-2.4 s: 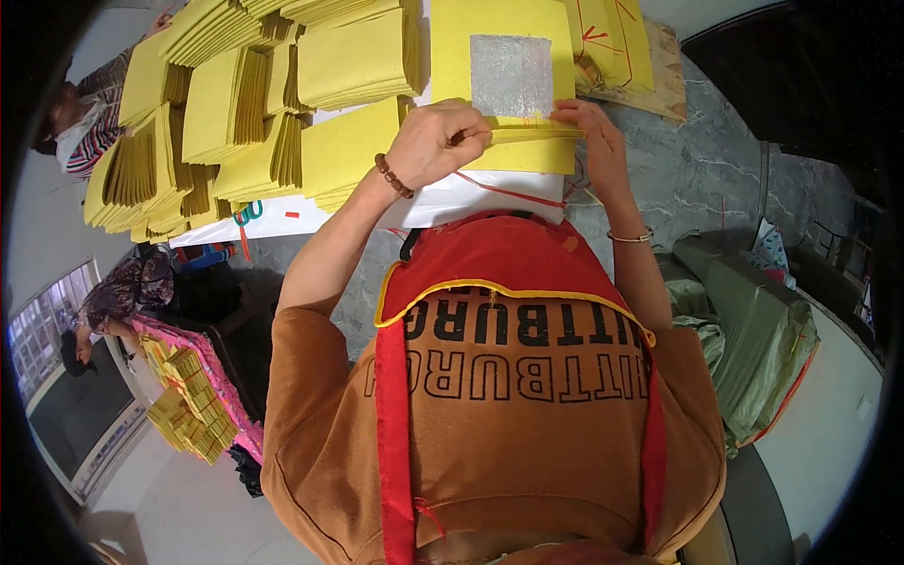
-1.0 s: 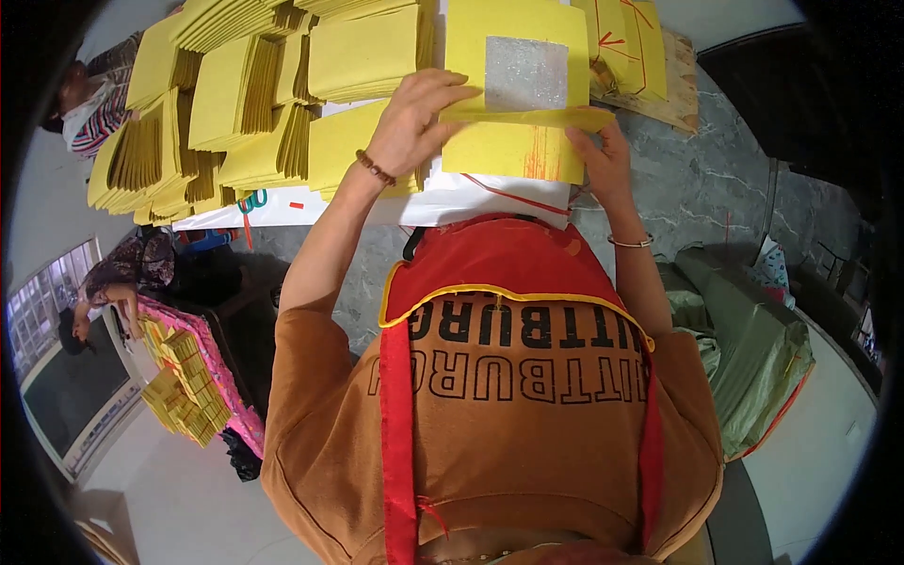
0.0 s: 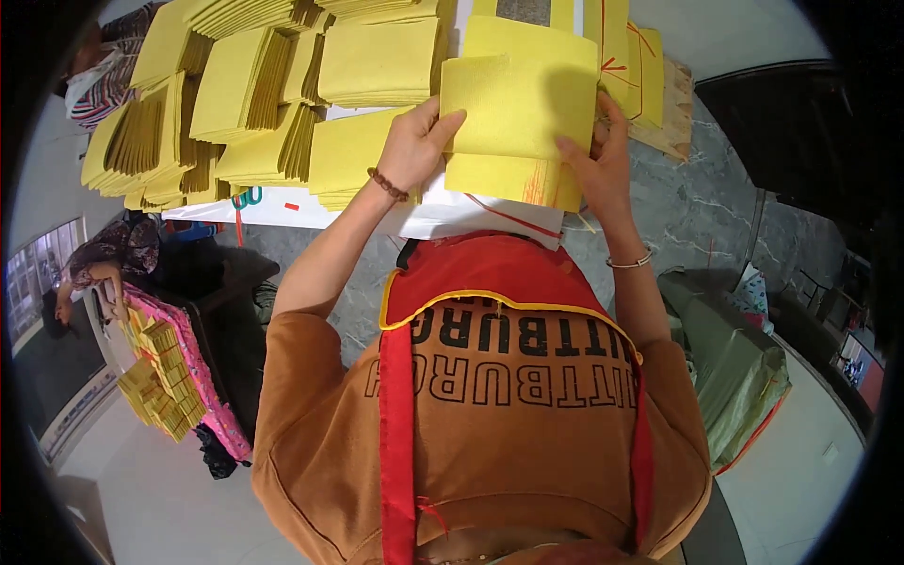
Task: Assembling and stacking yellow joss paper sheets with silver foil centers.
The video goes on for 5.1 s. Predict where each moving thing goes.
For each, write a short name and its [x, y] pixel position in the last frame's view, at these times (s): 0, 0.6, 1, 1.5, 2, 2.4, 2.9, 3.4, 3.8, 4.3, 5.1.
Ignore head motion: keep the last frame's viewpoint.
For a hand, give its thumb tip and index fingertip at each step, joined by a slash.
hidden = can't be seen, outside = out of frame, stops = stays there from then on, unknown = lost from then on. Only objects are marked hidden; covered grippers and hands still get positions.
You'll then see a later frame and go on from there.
yellow joss paper sheets with silver foil: [518, 107] [519, 104] [518, 106] [517, 107] [521, 110] [518, 109] [455, 120] [363, 151] stops
left hand: [462, 112]/[461, 117] [460, 101]/[445, 122] [459, 101]/[443, 111] [523, 175]/[532, 118] [513, 164]/[532, 120] [503, 149]/[531, 119] [441, 138]/[464, 101] [356, 180]/[367, 146] [357, 188]/[366, 144] [491, 181]/[513, 156] [507, 159]/[505, 152]
right hand: [564, 133]/[570, 113] [559, 126]/[572, 96] [559, 124]/[572, 96] [558, 124]/[570, 99] [522, 190]/[537, 147] [540, 181]/[559, 139] [586, 171]/[604, 128] [567, 169]/[567, 139] [564, 170]/[564, 144] [558, 173]/[558, 147] [599, 167]/[564, 153]

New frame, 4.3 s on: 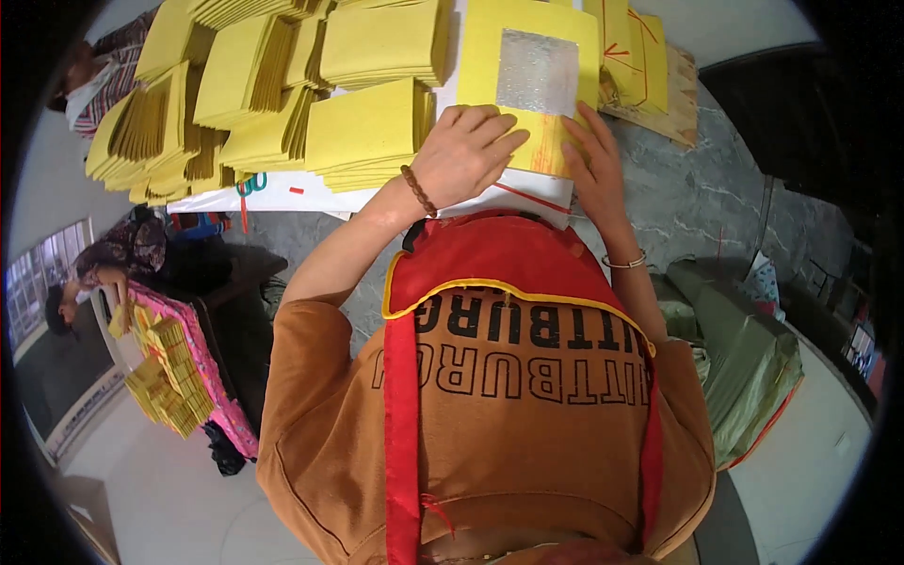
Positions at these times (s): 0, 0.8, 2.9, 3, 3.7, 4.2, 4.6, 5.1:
left hand: [499, 154]/[521, 128] [515, 131]/[512, 124] [499, 174]/[532, 143] [498, 175]/[532, 142] [507, 148]/[510, 140] stops
right hand: [567, 147]/[566, 121] [608, 139]/[572, 127] [578, 144]/[577, 120] [578, 144]/[577, 120] [587, 148]/[579, 122] [588, 156]/[581, 122] [569, 166]/[576, 120] [567, 169]/[578, 117]

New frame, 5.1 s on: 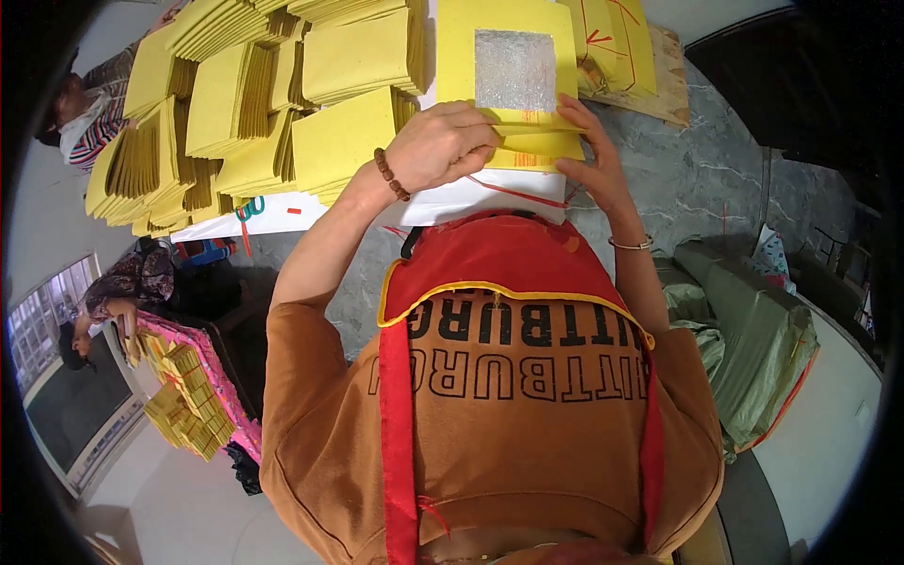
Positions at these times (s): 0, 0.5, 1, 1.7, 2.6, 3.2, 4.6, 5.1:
yellow joss paper sheets with silver foil: [510, 78] [510, 77] [509, 76] [512, 79] [514, 95] stops
left hand: [484, 151]/[488, 145] [482, 156]/[489, 123] [455, 133]/[472, 97] [459, 114]/[481, 91] [460, 101]/[441, 116] [457, 96]/[436, 83] [525, 143]/[528, 85] [515, 151]/[526, 108]
right hand: [554, 163]/[559, 109] [559, 130]/[560, 111] [561, 131]/[561, 114] [554, 127]/[558, 96] [557, 124]/[564, 94] [554, 123]/[560, 97] [513, 171]/[531, 122] [524, 161]/[538, 114]

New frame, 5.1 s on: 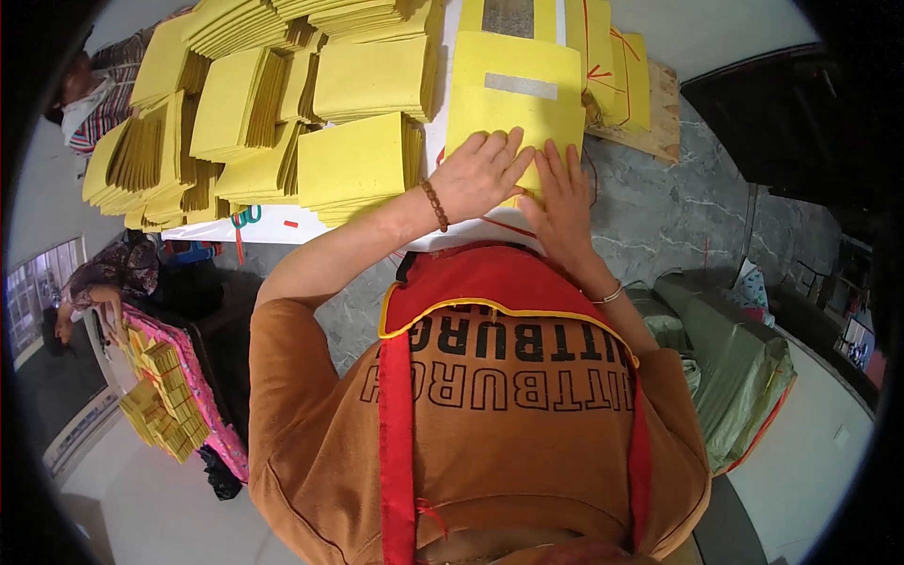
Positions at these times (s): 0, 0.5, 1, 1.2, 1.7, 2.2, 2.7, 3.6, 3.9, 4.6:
yellow joss paper sheets with silver foil: [514, 136] [424, 131] [359, 159] [363, 164] [363, 163] [354, 158] stops
left hand: [514, 187]/[530, 147] [394, 156]/[419, 119] [346, 187]/[359, 153] [363, 202]/[369, 168] [364, 167]/[364, 154] [482, 206]/[493, 170] [487, 184]/[485, 176] [479, 183]/[479, 162] [455, 163]/[483, 130] [457, 149]/[446, 151]
right hand: [522, 197]/[540, 153] [608, 173]/[610, 135] [569, 166]/[564, 139] [566, 170]/[562, 146] [548, 175]/[546, 155] [553, 170]/[548, 156] [576, 162]/[559, 157] [557, 176]/[562, 162] [558, 174]/[564, 159] [554, 180]/[558, 165]

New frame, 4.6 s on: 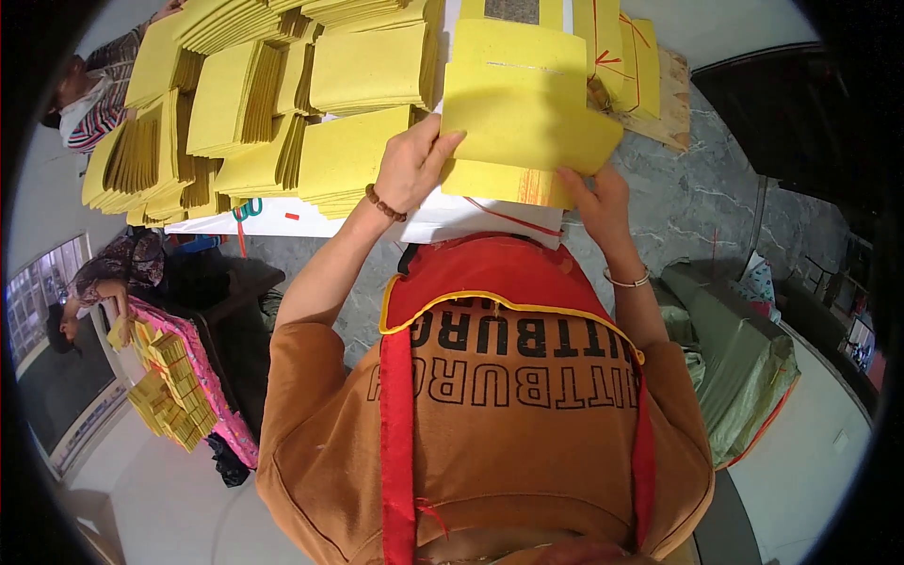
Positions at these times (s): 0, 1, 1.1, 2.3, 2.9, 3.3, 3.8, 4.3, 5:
yellow joss paper sheets with silver foil: [524, 120] [516, 114] [515, 114] [515, 114] [362, 137] [354, 147] [364, 145] [370, 142] [380, 193]
stack of folded yellow joss paper: [356, 164] [356, 164] [356, 164] [356, 164] [356, 164] [356, 164] [362, 169] [365, 162] [370, 202]
left hand: [457, 141]/[446, 143] [484, 109]/[476, 68] [500, 116]/[497, 74] [518, 160]/[537, 119] [347, 172]/[363, 135] [350, 176]/[360, 144] [338, 173]/[322, 163] [332, 172]/[328, 182] [356, 223]/[349, 204]
right hand: [559, 173]/[563, 157] [559, 140]/[569, 118] [558, 141]/[569, 119] [582, 168]/[589, 127] [610, 159]/[618, 124] [582, 158]/[577, 136] [379, 181]/[385, 146] [395, 174]/[396, 142] [415, 211]/[434, 149]

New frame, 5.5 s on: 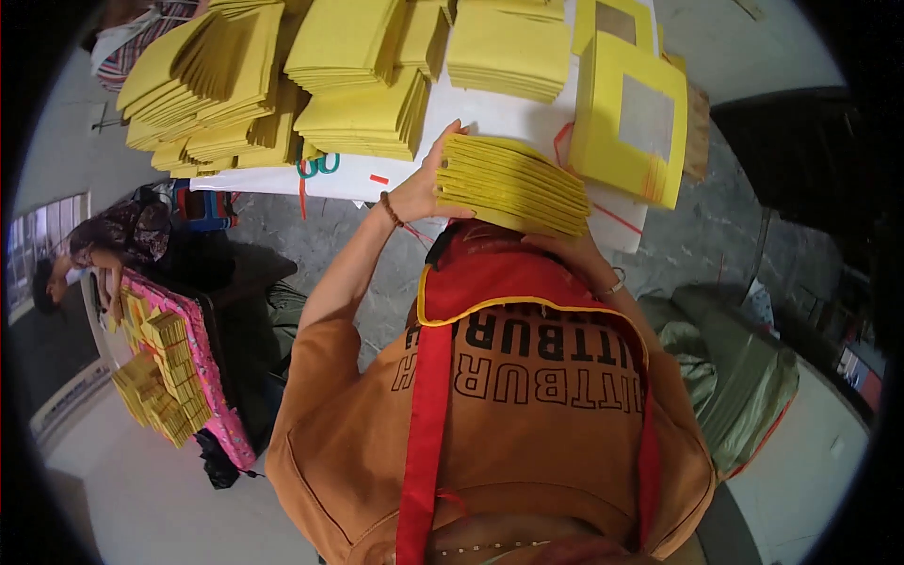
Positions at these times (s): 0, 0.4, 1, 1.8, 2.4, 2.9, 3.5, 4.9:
stack of folded yellow joss paper: [511, 185] [513, 189] [493, 176] [506, 182] [509, 170] [508, 145] [622, 124] [630, 123]
left hand: [471, 214]/[457, 128] [472, 210]/[472, 148] [461, 205]/[437, 137] [478, 247]/[441, 134] [491, 204]/[454, 141] [503, 205]/[452, 146] [568, 119]/[558, 80] [636, 131]/[568, 71]
right hand: [525, 243]/[542, 183] [520, 234]/[555, 177] [524, 222]/[547, 152] [512, 210]/[534, 133] [514, 216]/[517, 165] [515, 174]/[521, 107] [646, 117]/[592, 95] [650, 119]/[601, 95]

